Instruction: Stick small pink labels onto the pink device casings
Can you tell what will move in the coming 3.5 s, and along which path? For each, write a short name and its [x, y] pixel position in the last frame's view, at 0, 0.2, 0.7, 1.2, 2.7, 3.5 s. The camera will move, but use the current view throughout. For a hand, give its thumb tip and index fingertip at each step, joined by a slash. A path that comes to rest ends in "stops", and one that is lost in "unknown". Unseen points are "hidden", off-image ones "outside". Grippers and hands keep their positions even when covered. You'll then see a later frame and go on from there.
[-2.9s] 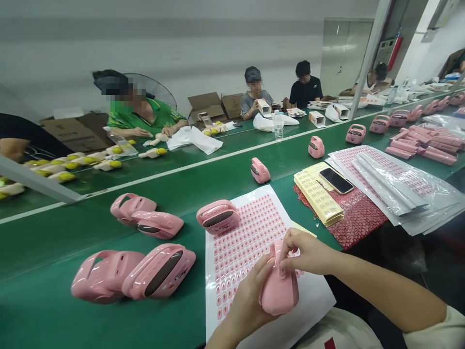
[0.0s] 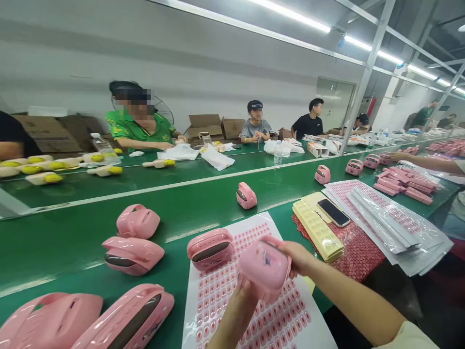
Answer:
pink device casing with handle: [264, 268] [254, 295] [248, 294] [260, 294] [276, 289] [235, 308]
left hand: [243, 287]/[253, 257] [221, 305]/[244, 277] [221, 301]/[239, 275] [241, 286]/[250, 271] [261, 280]/[261, 270] [203, 316]/[218, 290]
right hand: [271, 247]/[264, 249] [285, 262]/[282, 270] [333, 240]/[334, 244] [324, 245]/[326, 252] [292, 304]/[286, 310] [294, 344]/[287, 329]

